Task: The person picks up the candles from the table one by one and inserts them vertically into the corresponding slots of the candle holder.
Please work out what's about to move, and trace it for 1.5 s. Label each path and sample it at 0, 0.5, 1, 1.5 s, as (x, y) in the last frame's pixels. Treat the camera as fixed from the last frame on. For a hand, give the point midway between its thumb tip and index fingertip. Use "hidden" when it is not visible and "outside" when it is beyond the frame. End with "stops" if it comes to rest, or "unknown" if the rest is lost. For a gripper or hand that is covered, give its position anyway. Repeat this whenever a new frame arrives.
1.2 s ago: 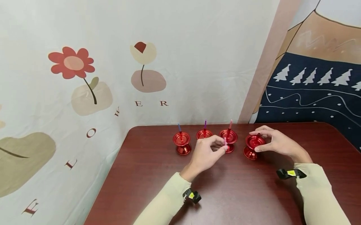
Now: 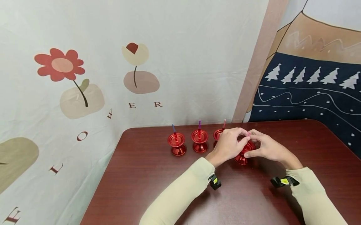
red metal candle holder: (244, 153) (244, 153) (244, 153) (245, 144)
left hand: (245, 136) (246, 137) (245, 137) (234, 146)
right hand: (237, 149) (237, 148) (237, 148) (238, 140)

